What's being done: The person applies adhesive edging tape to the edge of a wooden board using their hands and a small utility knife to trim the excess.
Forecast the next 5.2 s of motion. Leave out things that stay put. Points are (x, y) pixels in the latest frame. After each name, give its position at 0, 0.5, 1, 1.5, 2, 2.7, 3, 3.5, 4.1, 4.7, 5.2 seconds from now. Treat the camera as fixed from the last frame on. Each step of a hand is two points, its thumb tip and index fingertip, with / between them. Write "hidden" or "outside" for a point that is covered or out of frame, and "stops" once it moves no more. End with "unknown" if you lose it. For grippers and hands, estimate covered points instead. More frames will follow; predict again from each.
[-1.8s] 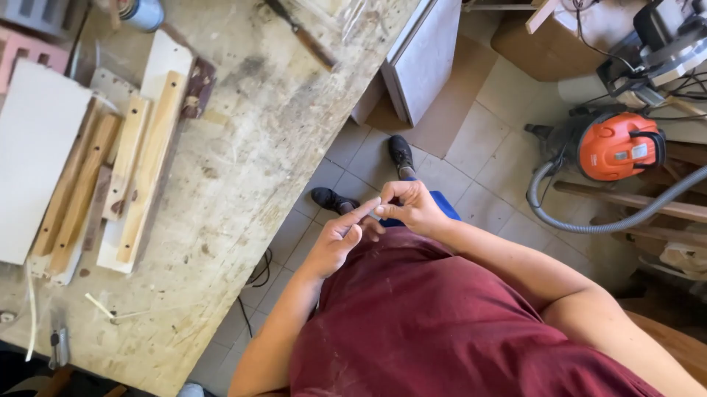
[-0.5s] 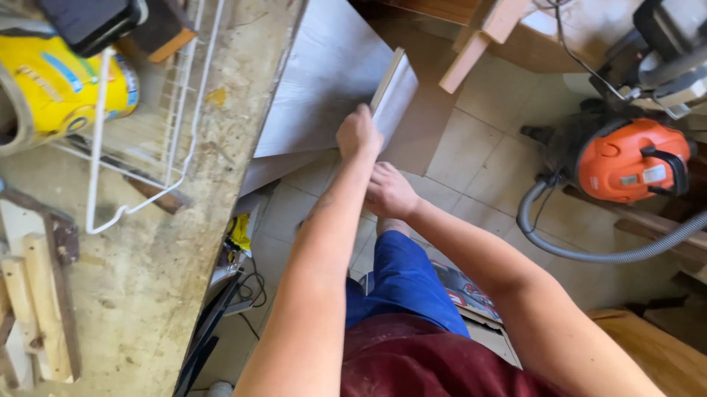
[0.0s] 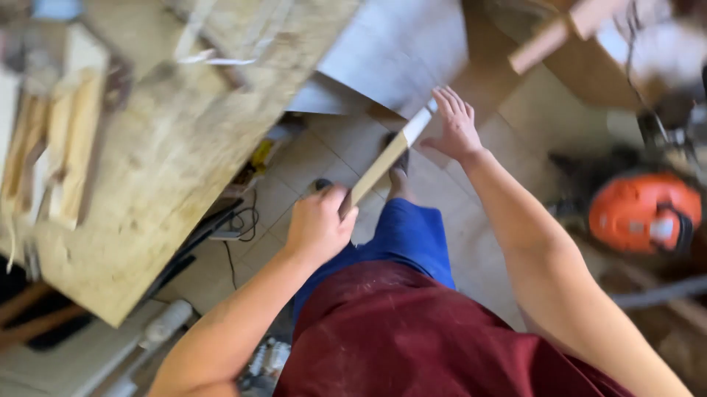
pale wood-grain board: (389, 158) outside outside (24, 359) (31, 335) outside outside outside outside outside outside
silver utility knife: (32, 260) (32, 260) (32, 260) (32, 260) (32, 260) (49, 245) outside outside outside outside outside
left hand: (354, 210)/(346, 198) outside outside/(58, 389) (54, 350)/(47, 349) (48, 348)/(40, 341) (50, 256)/(44, 252) outside outside outside outside outside
right hand: (423, 147)/(433, 91) (218, 335)/(225, 314) (66, 387)/(63, 384) (32, 342)/(23, 337) (41, 307)/(21, 302) outside (14, 357)/outside outside outside outside outside

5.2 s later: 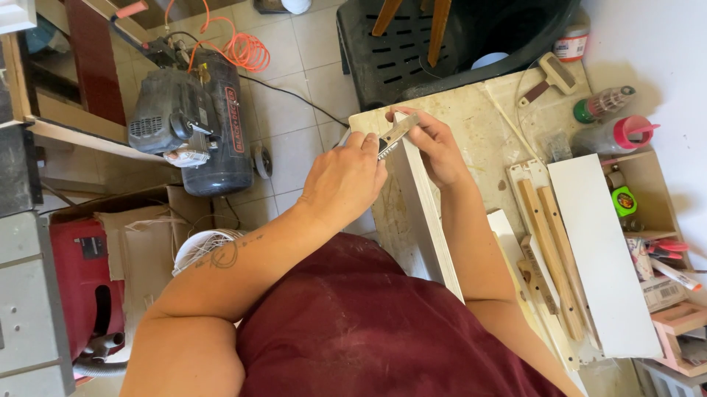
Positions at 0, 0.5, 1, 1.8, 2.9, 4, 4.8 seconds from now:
silver utility knife: (386, 143) (387, 142) (386, 142) (381, 140) (354, 121) (386, 144) (386, 142)
left hand: (381, 163)/(369, 140) (378, 165)/(370, 140) (377, 165)/(367, 139) (372, 163)/(362, 138) (350, 150)/(339, 124) (380, 167)/(370, 142) (380, 165)/(371, 139)
right hand: (410, 127)/(395, 108) (417, 115)/(396, 109) (417, 114)/(399, 107) (409, 112)/(392, 108) (408, 107)/(391, 109) (419, 113)/(394, 107) (419, 112)/(395, 109)

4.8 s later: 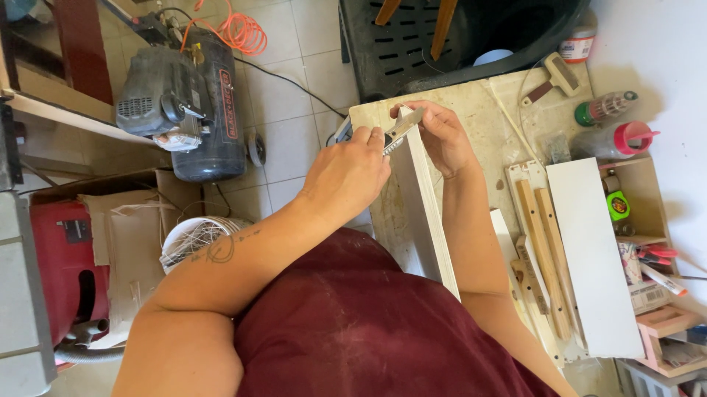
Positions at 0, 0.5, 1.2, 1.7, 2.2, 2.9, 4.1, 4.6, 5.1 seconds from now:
silver utility knife: (391, 137) (390, 136) (383, 132) (371, 122) (365, 127) (390, 138) (389, 134) stops
left hand: (384, 160)/(376, 133) (381, 157)/(373, 131) (376, 156)/(367, 130) (363, 148)/(357, 126) (360, 150)/(347, 123) (385, 159)/(376, 134) stops
right hand: (426, 108)/(400, 103) (422, 109)/(399, 104) (413, 107)/(396, 107) (406, 100)/(401, 113) (405, 106)/(402, 114) (425, 110)/(400, 106) stops

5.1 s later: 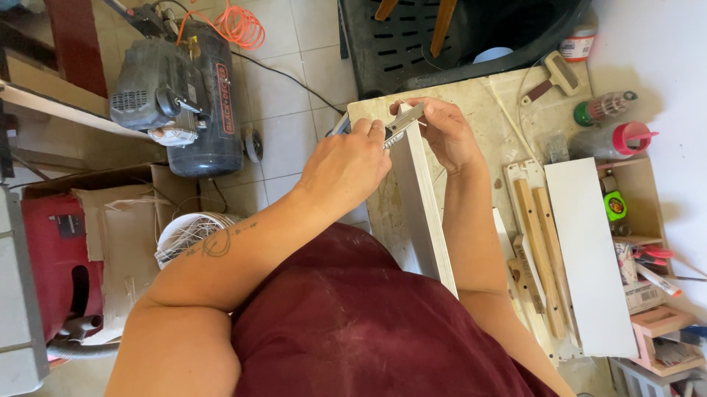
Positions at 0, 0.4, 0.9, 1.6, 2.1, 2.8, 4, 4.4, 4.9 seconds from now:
silver utility knife: (391, 130) (390, 129) (387, 128) (371, 119) (365, 122) (390, 131) stops
left hand: (382, 153)/(375, 129) (377, 153)/(372, 128) (375, 149)/(370, 125) (363, 139)/(354, 118) (359, 145)/(346, 121) (379, 154)/(375, 129) (380, 152)/(374, 127) (378, 149)/(372, 126) (374, 148)/(369, 124)
right hand: (424, 104)/(400, 102) (422, 105)/(399, 103) (419, 102)/(399, 102) (404, 97)/(398, 111) (409, 102)/(402, 110) (424, 104)/(399, 103) (423, 104)/(400, 102) (419, 103)/(398, 103) (418, 101)/(399, 102)

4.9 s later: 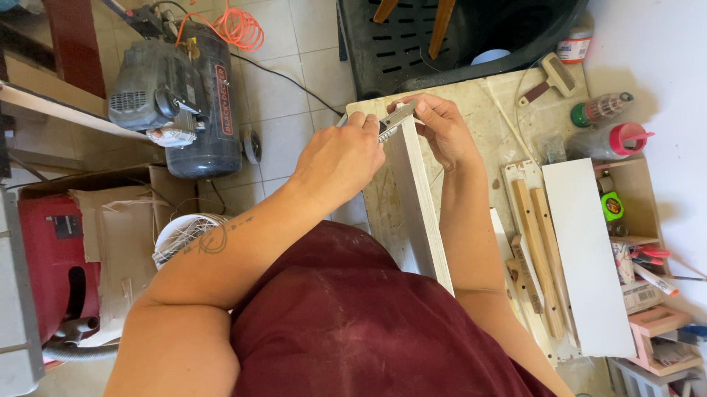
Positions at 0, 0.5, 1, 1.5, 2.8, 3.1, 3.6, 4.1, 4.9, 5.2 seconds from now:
silver utility knife: (386, 127) (383, 126) (381, 127) (378, 123) (373, 137) (374, 133) (381, 122) (384, 123) (351, 110) (351, 107)
left hand: (373, 148)/(367, 124) (371, 147)/(366, 123) (370, 146)/(365, 121) (368, 144)/(362, 120) (365, 127)/(366, 144) (369, 123)/(376, 135) (376, 125)/(375, 138) (379, 127)/(380, 138) (364, 107)/(359, 114) (368, 128)/(362, 120)
right hand: (416, 101)/(397, 102) (413, 100)/(397, 102) (410, 98)/(395, 101) (407, 97)/(400, 111) (429, 87)/(401, 77) (417, 93)/(394, 81) (415, 91)/(395, 89) (417, 92)/(398, 93) (403, 105)/(395, 106) (417, 96)/(393, 89)

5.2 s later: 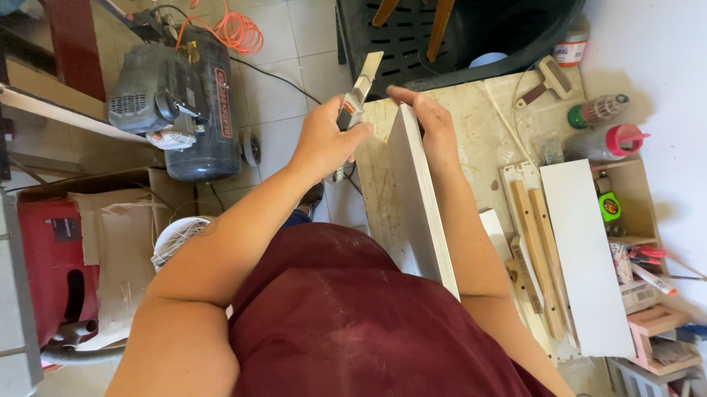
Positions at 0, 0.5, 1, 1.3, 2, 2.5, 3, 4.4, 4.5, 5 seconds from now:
pale wood-grain board: (422, 212) (428, 280) (433, 337) (453, 282) (411, 222) (411, 234) (392, 205) (439, 320) stops
silver utility knife: (351, 108) (370, 114) (383, 104) (394, 84) (375, 85) (378, 82) (386, 64) (432, 317) stops
left hand: (368, 129)/(362, 120) (382, 130)/(382, 120) (381, 139)/(392, 129) (399, 105)/(391, 100) (383, 96)/(381, 79) (383, 96)/(373, 89) (392, 111)/(381, 99) (429, 331)/(420, 316) stops
right hand: (416, 96)/(392, 90) (426, 328)/(438, 296) (441, 393)/outside (534, 393)/outside (486, 266)/(479, 279) (467, 264)/(471, 275) (466, 283)/(469, 283) outside outside outside

